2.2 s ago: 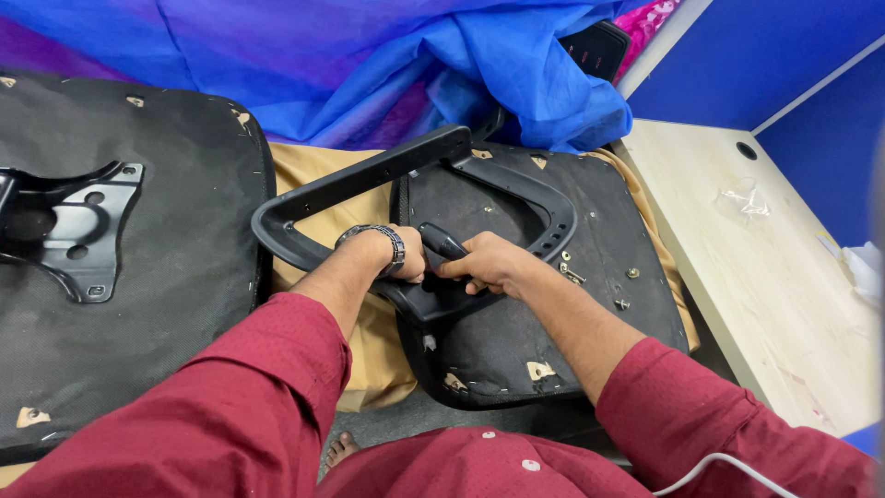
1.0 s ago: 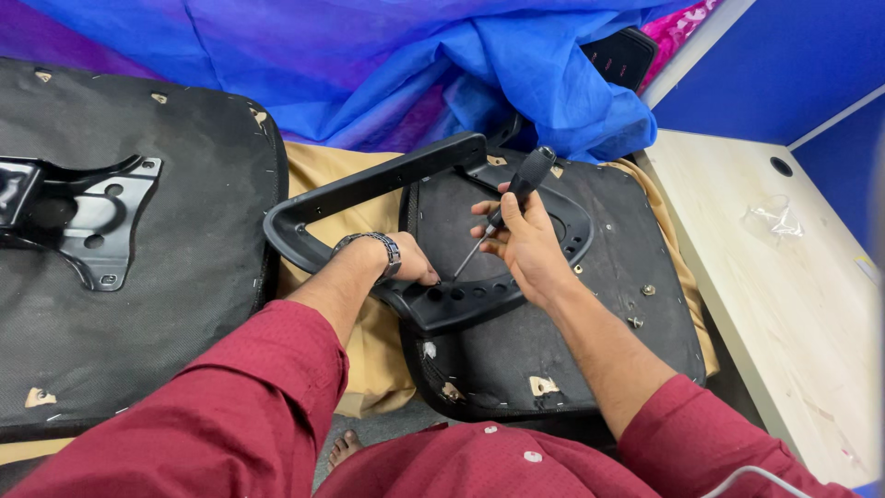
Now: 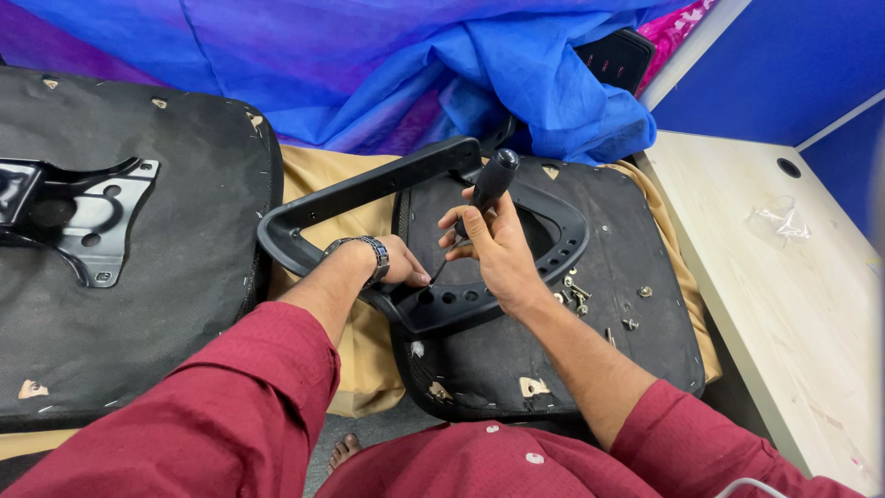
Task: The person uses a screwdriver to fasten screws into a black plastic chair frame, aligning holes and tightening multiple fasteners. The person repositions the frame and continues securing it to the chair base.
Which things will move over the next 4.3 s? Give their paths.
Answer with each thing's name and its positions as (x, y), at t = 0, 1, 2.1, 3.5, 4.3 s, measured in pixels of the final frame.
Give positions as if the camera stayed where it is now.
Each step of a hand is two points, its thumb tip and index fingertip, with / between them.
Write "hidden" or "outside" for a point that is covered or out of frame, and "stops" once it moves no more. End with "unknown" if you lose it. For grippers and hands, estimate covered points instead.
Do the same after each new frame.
black-handled screwdriver: (478, 205) (463, 205) (431, 206) (428, 217) (434, 216)
left hand: (427, 284)/(428, 279) (428, 285)/(429, 278) (443, 259)/(438, 246) (437, 268)/(425, 258) (435, 268)/(428, 265)
right hand: (470, 206)/(466, 193) (449, 227)/(445, 194) (422, 238)/(422, 216) (409, 251)/(430, 223) (419, 250)/(433, 216)

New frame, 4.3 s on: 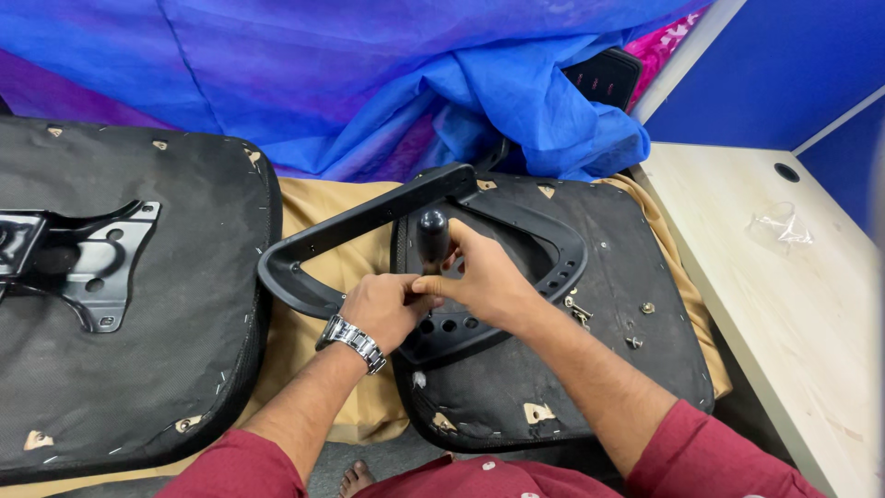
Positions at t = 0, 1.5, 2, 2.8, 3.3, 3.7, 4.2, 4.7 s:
right hand: (419, 286)/(432, 252) (425, 287)/(422, 266) (425, 288)/(442, 267) (430, 288)/(428, 274) (434, 286)/(426, 269) (431, 291)/(423, 274) (426, 293)/(421, 281) (425, 288)/(429, 264)

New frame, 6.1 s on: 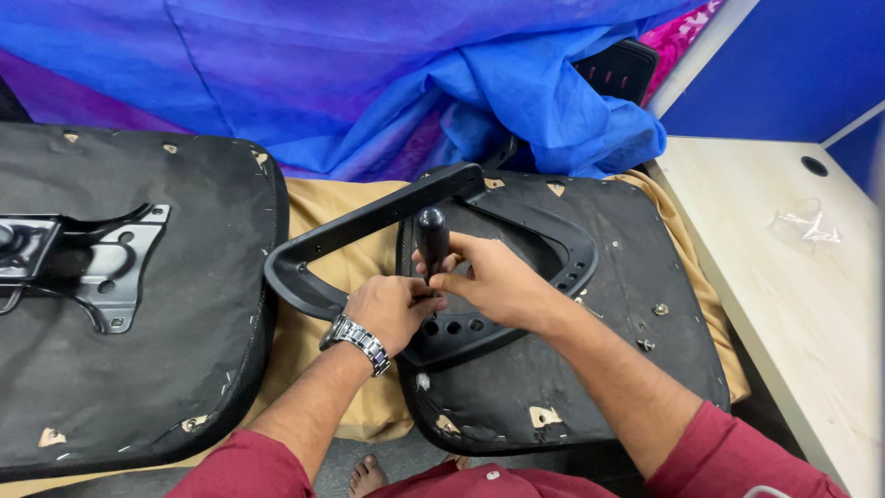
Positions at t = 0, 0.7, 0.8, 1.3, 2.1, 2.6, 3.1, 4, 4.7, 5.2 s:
black-handled screwdriver: (433, 246) (436, 242) (433, 245) (434, 244) (451, 241) (441, 240) (447, 242) (448, 234) (431, 248) (427, 246)

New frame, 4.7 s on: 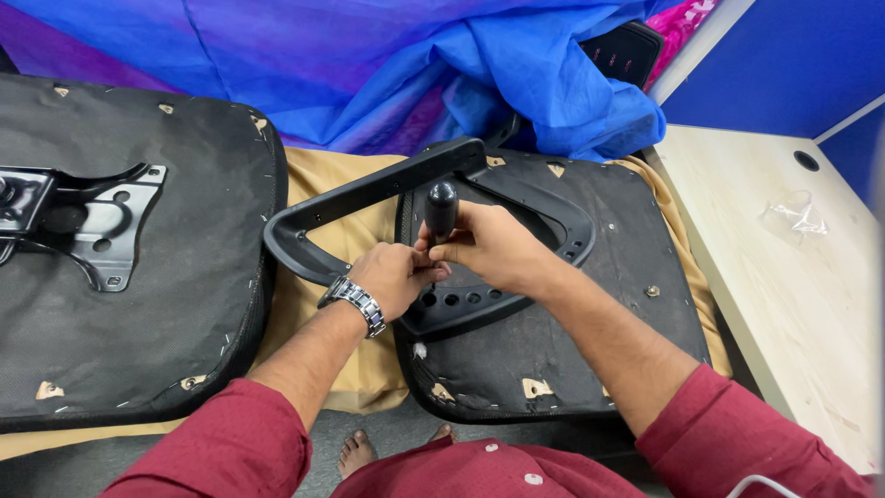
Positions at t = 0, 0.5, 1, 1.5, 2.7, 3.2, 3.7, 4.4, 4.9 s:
black-handled screwdriver: (440, 220) (435, 218) (439, 224) (447, 225) (446, 221) (444, 222) (441, 221) (460, 216) (440, 218)
left hand: (447, 274)/(426, 279) (443, 272)/(441, 266) (446, 276)/(433, 272) (434, 273)/(438, 271) (446, 273)/(438, 270) (444, 279)/(431, 275) (445, 275)/(437, 268) stops
right hand: (429, 254)/(423, 237) (431, 255)/(423, 235) (431, 256)/(427, 239) (420, 257)/(441, 226) (427, 252)/(423, 231) (422, 261)/(440, 229) (420, 259)/(433, 230) (429, 254)/(449, 231) (422, 257)/(429, 225)

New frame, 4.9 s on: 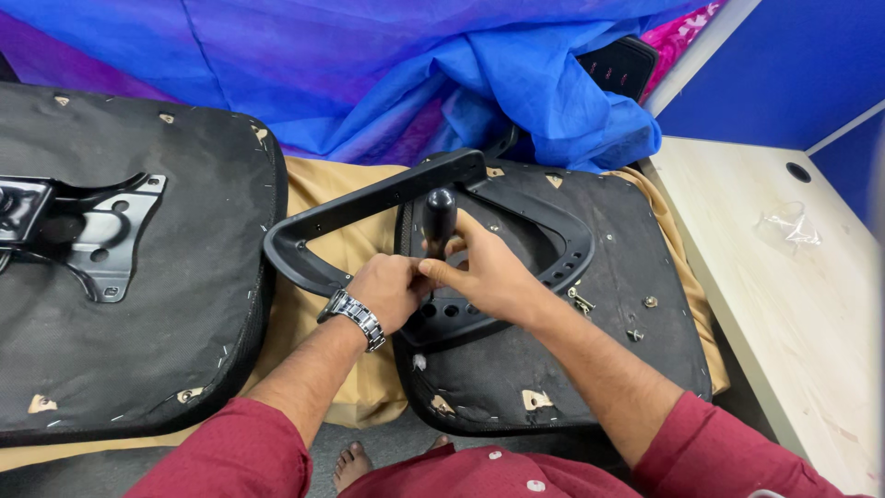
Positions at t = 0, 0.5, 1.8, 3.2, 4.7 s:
black-handled screwdriver: (438, 230) (445, 223) (468, 226) (449, 239) (444, 230)
right hand: (421, 268)/(427, 237) (430, 260)/(429, 242) (442, 256)/(444, 244) (422, 272)/(442, 256) (429, 268)/(427, 247)

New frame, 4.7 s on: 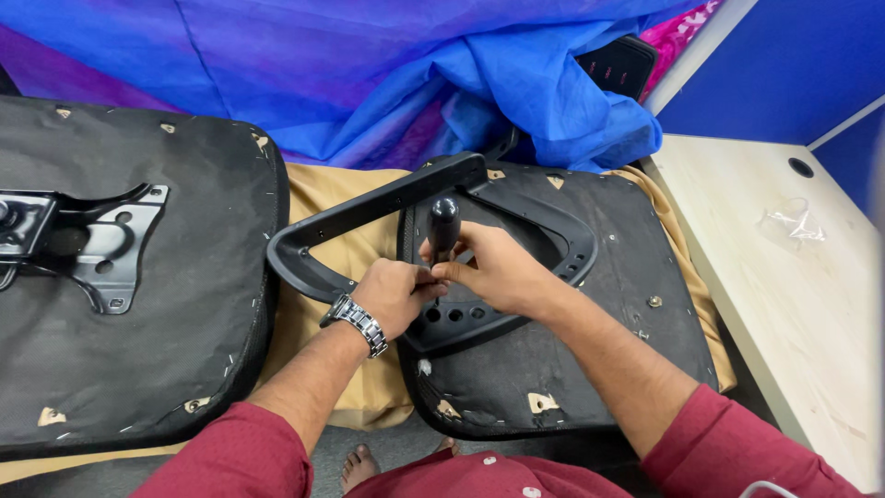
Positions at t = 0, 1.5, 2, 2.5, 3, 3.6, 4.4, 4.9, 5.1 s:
black-handled screwdriver: (442, 237) (481, 231) (637, 274) (627, 266) (575, 257) (521, 265) (586, 304) (627, 340) (630, 341)
black plastic chair armrest frame: (407, 192) (407, 194) (423, 195) (435, 187) (428, 145) (374, 173) (379, 173) (397, 176) (396, 178)
left hand: (445, 288)/(442, 283) (448, 294)/(444, 284) (482, 316)/(455, 312) (520, 344)/(508, 305) (419, 334)/(440, 290) (375, 361)/(391, 314) (508, 314)/(491, 303) (537, 347)/(514, 304) (551, 330)/(498, 297)
right hand: (429, 274)/(427, 254) (451, 265)/(472, 250) (622, 270)/(624, 265) (598, 260)/(616, 259) (547, 269)/(562, 277) (497, 285)/(520, 281) (564, 306)/(564, 308) (600, 330)/(599, 333) (605, 334)/(602, 336)

